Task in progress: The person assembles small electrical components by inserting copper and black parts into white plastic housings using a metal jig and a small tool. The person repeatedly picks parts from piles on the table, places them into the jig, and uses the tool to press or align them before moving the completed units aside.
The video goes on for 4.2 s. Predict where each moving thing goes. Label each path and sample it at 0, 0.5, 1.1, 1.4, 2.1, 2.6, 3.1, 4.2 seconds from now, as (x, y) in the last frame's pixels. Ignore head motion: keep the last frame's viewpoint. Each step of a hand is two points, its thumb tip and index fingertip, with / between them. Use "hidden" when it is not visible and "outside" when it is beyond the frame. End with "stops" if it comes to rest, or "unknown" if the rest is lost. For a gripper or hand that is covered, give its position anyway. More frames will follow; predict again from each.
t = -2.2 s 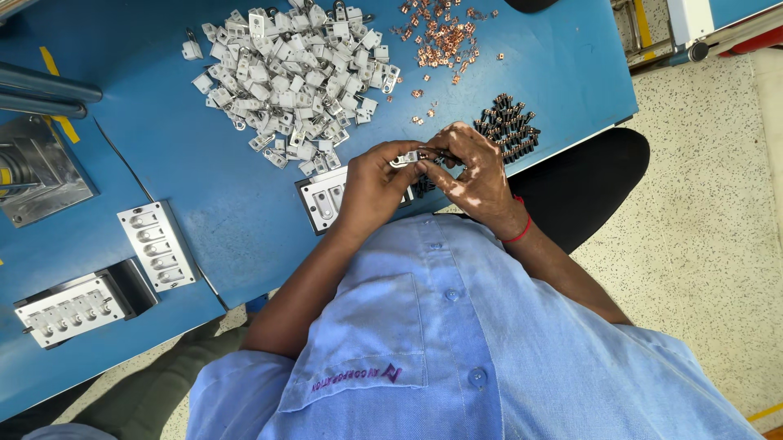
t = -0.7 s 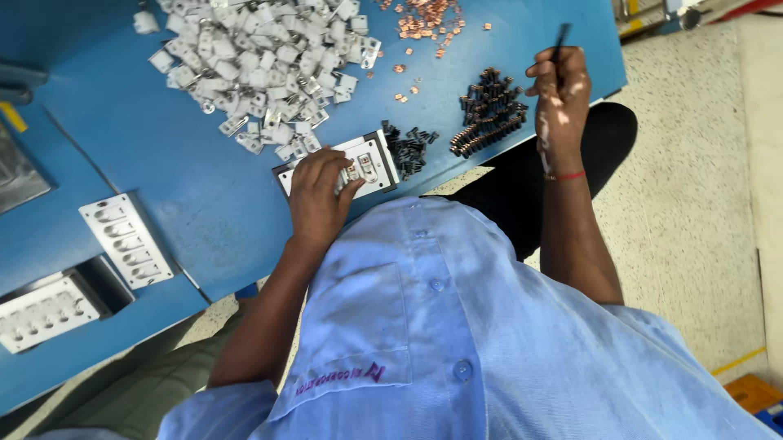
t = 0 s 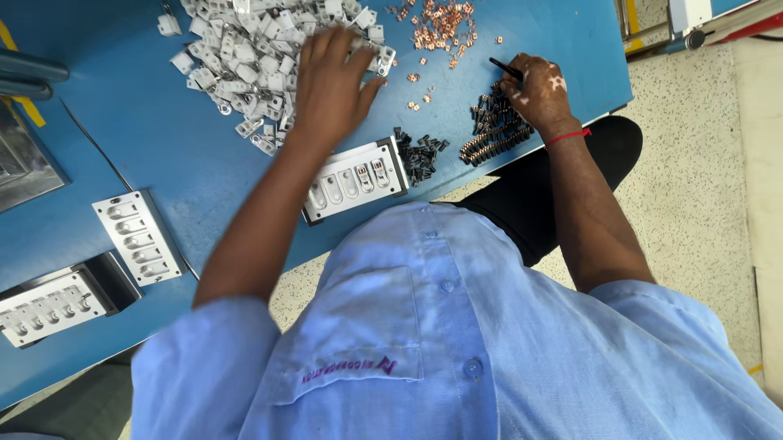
thin black hand tool: (507, 68) (515, 71) (548, 66) (546, 84) (422, 147) (448, 139) (460, 135) (501, 71)
white plastic housing: hidden hidden hidden hidden (392, 156) (402, 149) (407, 151) (338, 183)
left hand: (378, 85)/(372, 60) (360, 91)/(368, 74) (376, 77)/(392, 65) (366, 97)/(372, 86) (400, 166)/(401, 148) (407, 161)/(406, 138) (411, 165)/(412, 141) (344, 193)/(338, 172)
right hand: (503, 86)/(511, 80) (513, 86)/(517, 81) (542, 76)/(546, 76) (533, 101)/(533, 97) (402, 158)/(403, 143) (443, 137)/(435, 128) (458, 140)/(456, 135) (504, 84)/(503, 68)

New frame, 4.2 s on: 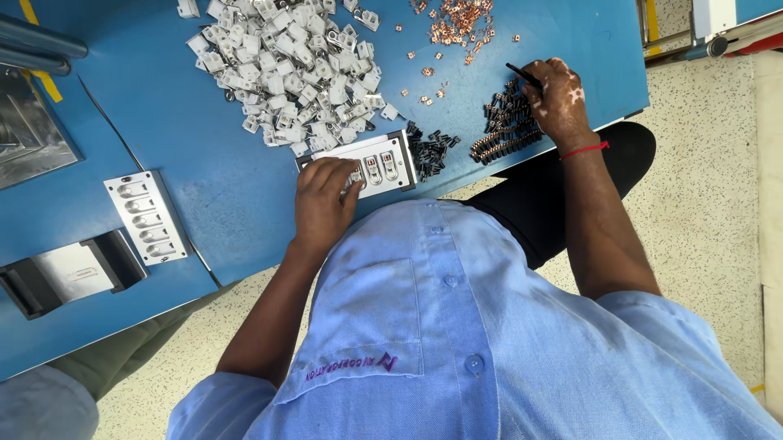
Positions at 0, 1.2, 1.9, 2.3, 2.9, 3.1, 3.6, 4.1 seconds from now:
thin black hand tool: (524, 76) (458, 121) (484, 114) (476, 119) (513, 71) (507, 74) (505, 63) (445, 115)
white plastic housing: hidden (401, 144) (400, 146) (413, 145) (334, 180) (336, 181) (330, 189) (330, 189)
left hand: (360, 185)/(357, 164) (413, 154)/(412, 135) (414, 154)/(416, 134) (424, 155)/(426, 134) (339, 186)/(324, 167) (341, 190)/(328, 171) (338, 163)/(327, 148) (331, 140)/(323, 126)
right hand: (526, 89)/(526, 72) (445, 125)/(445, 114) (472, 123)/(473, 115) (462, 128)/(463, 122) (505, 79)/(509, 76) (499, 92)/(510, 84) (504, 74)/(506, 73) (437, 119)/(444, 120)

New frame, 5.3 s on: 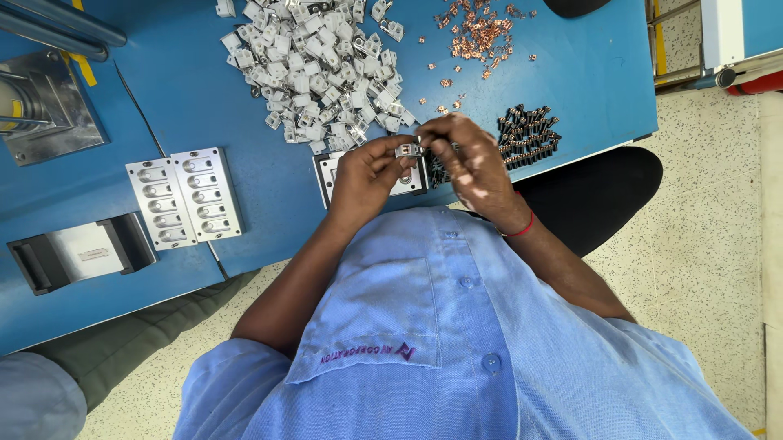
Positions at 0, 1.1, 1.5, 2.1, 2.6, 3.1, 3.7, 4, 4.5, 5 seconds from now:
thin black hand tool: (448, 143) (494, 119) (520, 100) (513, 102) (509, 104) (513, 97) (526, 63) (526, 61) (536, 62) (531, 58)
five-slot metal jig plate: (371, 174) (371, 174) (371, 174) (361, 173) (2, 257) outside outside stops
five-slot metal jig plate: (207, 194) (207, 194) (207, 194) (207, 194) (207, 194) (207, 194) (197, 194) (246, 203) (252, 206) (249, 199)
white plastic housing: (387, 172) (387, 172) (387, 172) (374, 173) (11, 254) outside outside stops
white plastic housing: (372, 176) (372, 176) (372, 176) (361, 178) hidden hidden outside stops
white plastic housing: (407, 150) (359, 162) (333, 181) hidden hidden hidden outside stops
left hand: (406, 162)/(410, 140) (375, 170)/(366, 153) (343, 186)/(333, 168) (357, 205)/(356, 147) (25, 266)/outside (29, 271)/(2, 221) (218, 245)/(224, 223) (229, 262)/(246, 229) (225, 248)/(239, 221) (237, 254)/(206, 209)
right hand: (432, 142)/(425, 134) (483, 116)/(486, 113) (517, 108)/(515, 99) (504, 113)/(508, 104) (503, 117)/(503, 107) (505, 111)/(511, 103) (520, 80)/(527, 79) (524, 75)/(532, 73) (535, 74)/(540, 75) (532, 69)/(540, 67)

